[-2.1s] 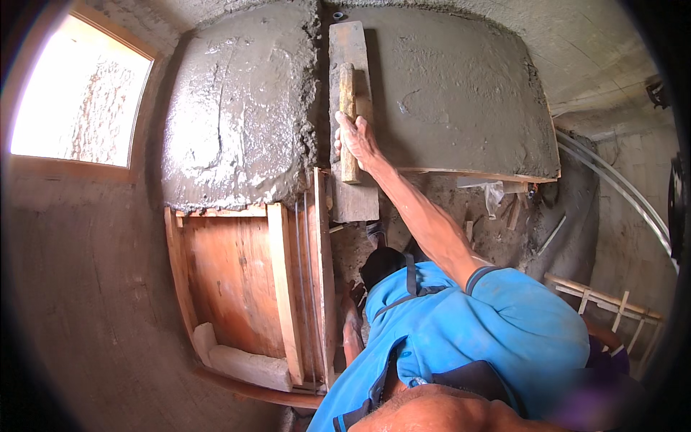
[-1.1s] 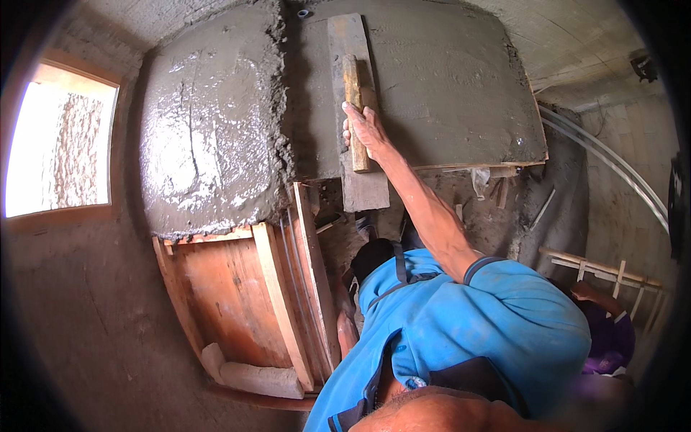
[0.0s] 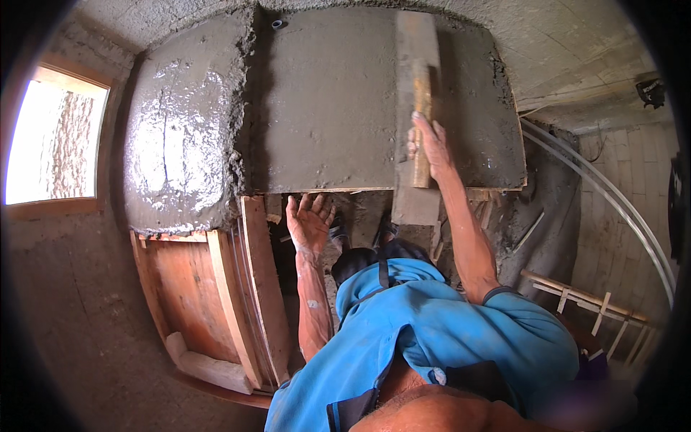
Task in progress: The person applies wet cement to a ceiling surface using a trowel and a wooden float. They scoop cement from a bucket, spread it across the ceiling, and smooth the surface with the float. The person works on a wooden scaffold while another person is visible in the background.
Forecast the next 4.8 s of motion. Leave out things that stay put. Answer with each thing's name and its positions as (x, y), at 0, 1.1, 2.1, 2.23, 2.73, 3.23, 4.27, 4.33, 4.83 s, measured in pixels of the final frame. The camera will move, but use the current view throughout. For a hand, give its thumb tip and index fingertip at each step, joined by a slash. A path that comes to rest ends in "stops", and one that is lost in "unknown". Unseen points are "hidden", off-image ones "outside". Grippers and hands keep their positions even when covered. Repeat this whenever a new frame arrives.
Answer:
long wooden float: (418, 119) (354, 98) (476, 110) (484, 121) (348, 136) (348, 126) (477, 130) (476, 129) (344, 123)
left hand: (288, 199)/(313, 188) (281, 207)/(311, 194) stops
right hand: (415, 115)/(416, 125) (341, 89)/(348, 100) (473, 99)/(471, 108) (480, 108)/(477, 117) (331, 137)/(336, 145) (334, 122)/(339, 130) (469, 118)/(469, 128) (474, 120)/(472, 130) (334, 117)/(338, 128)

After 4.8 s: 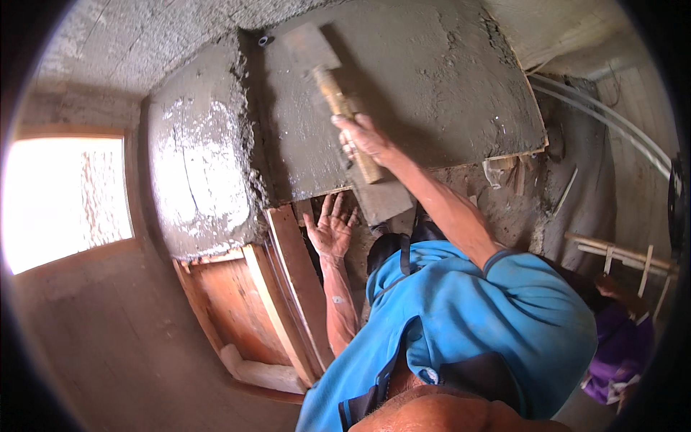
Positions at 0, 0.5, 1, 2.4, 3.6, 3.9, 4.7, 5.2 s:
long wooden float: (345, 122) (368, 88) (458, 77) (489, 73) (578, 131) (564, 217) (494, 228) (497, 226)
right hand: (334, 119)/(342, 128) (349, 80)/(367, 83) (444, 65)/(446, 78) (477, 56)/(479, 72) (573, 146)/(570, 143) (545, 233)/(550, 228) (486, 227)/(492, 225) (493, 227)/(495, 225)

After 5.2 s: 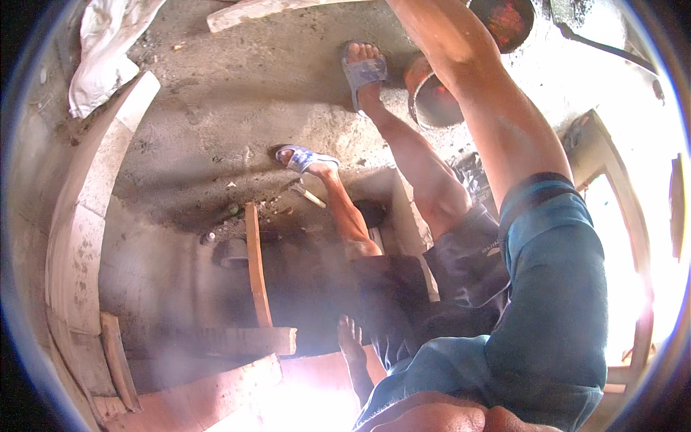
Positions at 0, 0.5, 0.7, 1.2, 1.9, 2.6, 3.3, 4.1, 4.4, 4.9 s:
pointed steel trowel with wooden handle: hidden outside outside (567, 92) outside outside outside outside outside outside
left hand: (341, 325)/(343, 318) (336, 331)/(330, 322) (340, 331)/(331, 321) (318, 312)/(303, 298) (255, 379)/(246, 376) (252, 374)/(242, 377) (249, 372)/(235, 366) (248, 380)/(237, 376) (250, 385)/(230, 366) (243, 375)/(227, 366)
right hand: outside outside (318, 24)/(328, 6) (548, 166)/(532, 158) outside/(322, 428) outside/(333, 426) outside/(345, 418) outside/(355, 420) outside/(354, 425) outside/(383, 408)

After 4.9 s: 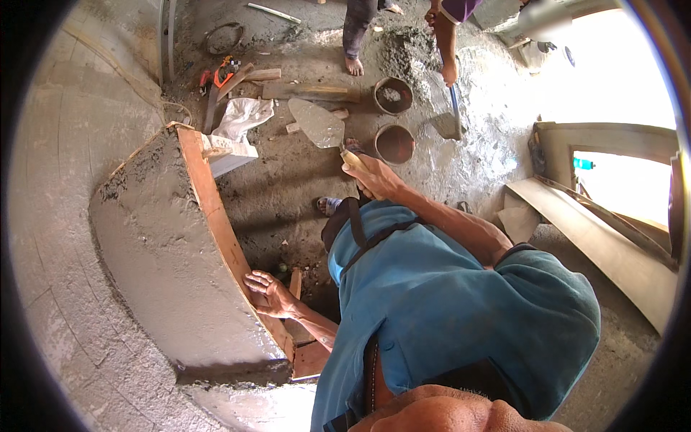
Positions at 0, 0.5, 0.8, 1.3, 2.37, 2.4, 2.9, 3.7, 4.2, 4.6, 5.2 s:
pointed steel trowel with wooden handle: (326, 131) (326, 131) (332, 129) (321, 136) (408, 135) (412, 130) (415, 117) (342, 105) (312, 147) (324, 152) (331, 158)
cement bucket with wire handle: (393, 96) (393, 96) (393, 96) (393, 96) (393, 96) (393, 96) (393, 96) (337, 132) (310, 162) (314, 165) (315, 158)
right hand: (346, 168)/(354, 173) (347, 167)/(354, 172) (349, 166)/(354, 170) (351, 180)/(360, 174) (407, 149)/(414, 154) (408, 144)/(414, 149) (421, 100)/(425, 105) (350, 132)/(352, 131) (327, 163)/(334, 158) (333, 146)/(330, 142) (336, 153)/(336, 150)

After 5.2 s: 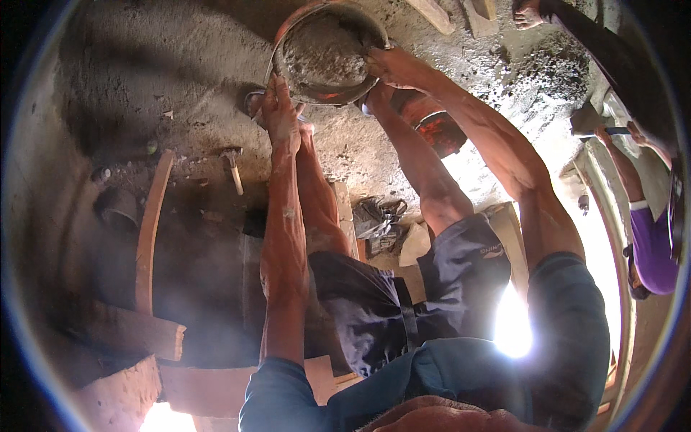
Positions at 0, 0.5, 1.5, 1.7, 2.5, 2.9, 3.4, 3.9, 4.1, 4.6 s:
pointed steel trowel with wooden handle: (351, 63) (366, 68) hidden hidden (350, 54) (337, 69) (336, 83) hidden hidden outside
cement bucket with wire handle: (329, 52) (338, 55) (311, 56) stops
left hand: (283, 79)/(275, 74) (276, 81)/(275, 73) (260, 249)/(276, 221) (261, 248)/(275, 220) (236, 122)/(245, 109) (258, 86)/(259, 83) (234, 136)/(243, 127) (301, 255)/(311, 229) (285, 252)/(299, 224) (300, 295)/(308, 271)
right hand: (368, 67)/(371, 58) (390, 78)/(387, 75) unknown

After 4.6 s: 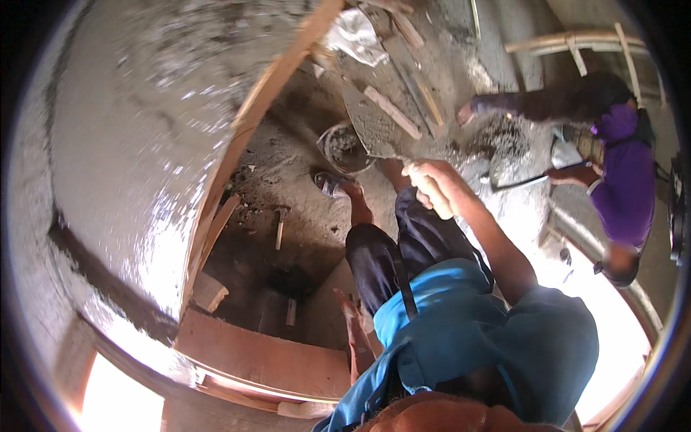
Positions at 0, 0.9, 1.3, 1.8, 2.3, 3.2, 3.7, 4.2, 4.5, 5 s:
long wooden float: (417, 84) (422, 100) (459, 83) (383, 21) (171, 199) (202, 68) (239, 11) outside (284, 14) outside
pointed steel trowel with wooden handle: (378, 132) (374, 150) stops
left hand: (327, 288)/(331, 283) (314, 279)/(312, 282) (236, 237)/(244, 202) (213, 226)/(225, 184) (226, 224)/(227, 198) (212, 234)/(221, 197) (211, 236)/(221, 197) unknown
right hand: (418, 165)/(408, 175) (417, 103)/(422, 102) (472, 99)/(475, 98) (390, 35)/(417, 19) (169, 230)/(186, 198) (182, 98)/(210, 49) (190, 13)/outside outside (240, 5)/outside outside

